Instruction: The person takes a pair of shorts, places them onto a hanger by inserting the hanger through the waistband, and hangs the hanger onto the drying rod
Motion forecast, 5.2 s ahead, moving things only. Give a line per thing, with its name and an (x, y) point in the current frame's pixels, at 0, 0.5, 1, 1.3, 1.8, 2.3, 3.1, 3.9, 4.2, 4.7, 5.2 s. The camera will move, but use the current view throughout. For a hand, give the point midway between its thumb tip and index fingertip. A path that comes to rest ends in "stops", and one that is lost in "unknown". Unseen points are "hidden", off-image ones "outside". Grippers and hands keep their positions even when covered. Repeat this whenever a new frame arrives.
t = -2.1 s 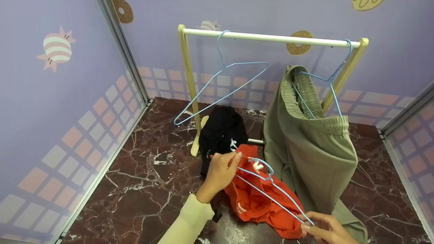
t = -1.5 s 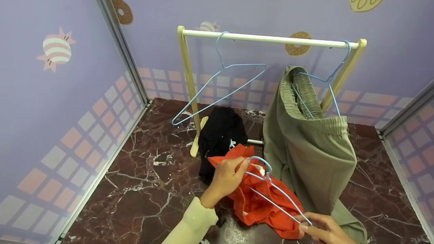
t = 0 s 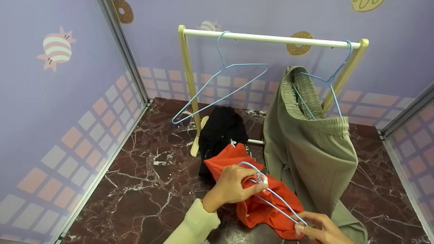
blue wire hanger: (262, 187) (260, 186) (257, 185) (257, 184) (259, 183) (258, 181) (252, 176) (249, 175) stops
left hand: (260, 182) (259, 182) (249, 177) (248, 176) (249, 175) (249, 174) (238, 168) (234, 164) (233, 164) (234, 165) (237, 165)
right hand: (293, 219) (292, 217) (298, 209) (292, 207) (274, 199) (266, 201) (278, 205) (296, 204) (302, 198) (311, 196) (319, 194)

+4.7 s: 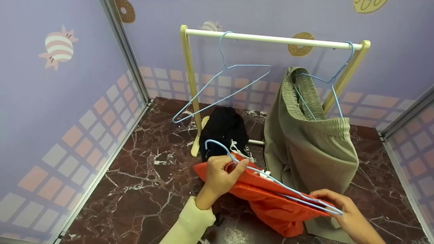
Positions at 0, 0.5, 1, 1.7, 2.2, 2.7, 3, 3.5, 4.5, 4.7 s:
orange shorts: (264, 198) (266, 198) (265, 198) (265, 198) (262, 197) (260, 199) (259, 199) (258, 198) stops
left hand: (235, 165) (238, 165) (240, 166) (243, 169) (247, 169) (248, 171) (249, 172) (241, 166) (246, 172) (246, 172)
right hand: (312, 197) (320, 195) (323, 194) (319, 190) (306, 185) (296, 183) (290, 182) (289, 189) (286, 207) (286, 208)

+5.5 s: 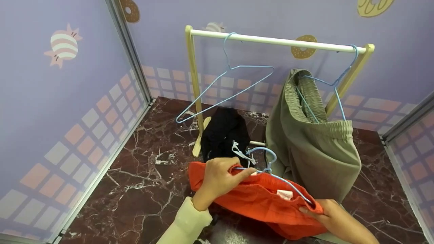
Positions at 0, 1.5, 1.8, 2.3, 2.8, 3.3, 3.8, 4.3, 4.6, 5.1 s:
orange shorts: (260, 201) (272, 206) (279, 207) (291, 195) (302, 179) (306, 159) (303, 143) (300, 133) (297, 129) (293, 126)
blue wire hanger: (267, 176) (277, 180) (288, 181) (319, 166) (338, 145) (349, 122) (343, 104) (334, 94) (330, 90) (326, 89)
black shorts with white drawstring: (225, 136) (225, 136) (225, 136) (225, 136) (225, 136) (225, 136) (225, 136) (224, 152) stops
left hand: (241, 170) (229, 160) (223, 159) (216, 150) (211, 154) (217, 159) (221, 165) (213, 171) (212, 169) (215, 162)
right hand: (302, 213) (317, 218) (329, 220) (345, 214) (354, 201) (350, 183) (338, 166) (328, 155) (324, 147) (318, 142)

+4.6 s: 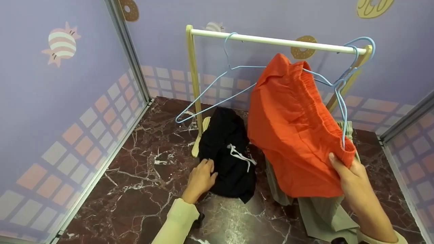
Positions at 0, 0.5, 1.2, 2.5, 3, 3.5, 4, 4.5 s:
orange shorts: (297, 129) (293, 126) (284, 122) (273, 127) (273, 128) (274, 127) (277, 124) (277, 124)
blue wire hanger: (330, 91) (326, 90) (311, 83) (295, 85) stops
left hand: (212, 169) (215, 162) (218, 161) (225, 165) (226, 164) (227, 163) (228, 163) (235, 167)
right hand: (325, 148) (318, 142) (309, 133) (294, 131) (292, 134) (288, 148) (287, 175) (265, 176)

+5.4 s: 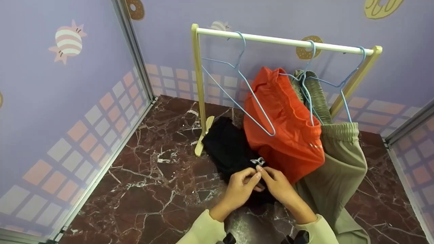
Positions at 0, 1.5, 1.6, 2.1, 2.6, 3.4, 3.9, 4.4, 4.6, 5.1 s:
black shorts with white drawstring: (236, 157) (236, 157) (236, 157) (236, 160) (240, 163) (249, 176) (254, 180) stops
left hand: (260, 173) (260, 165) (261, 166) (263, 169) (260, 171) (254, 170) (245, 169) (239, 167) (237, 167) (231, 168)
right hand: (254, 167) (265, 167) (265, 169) (264, 170) (267, 166) (279, 162) (288, 159) (289, 160) (286, 162) (284, 164)

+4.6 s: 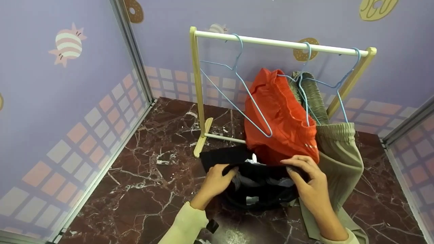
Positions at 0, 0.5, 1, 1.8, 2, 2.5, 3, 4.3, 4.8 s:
black shorts with white drawstring: (253, 181) (252, 182) (252, 183) (249, 186) (249, 186) stops
left hand: (235, 168) (230, 168) (228, 165) (238, 157) unknown
right hand: (283, 162) (281, 164) (280, 166) (269, 166) (266, 162) (264, 148) (262, 135) (242, 119) (246, 114)

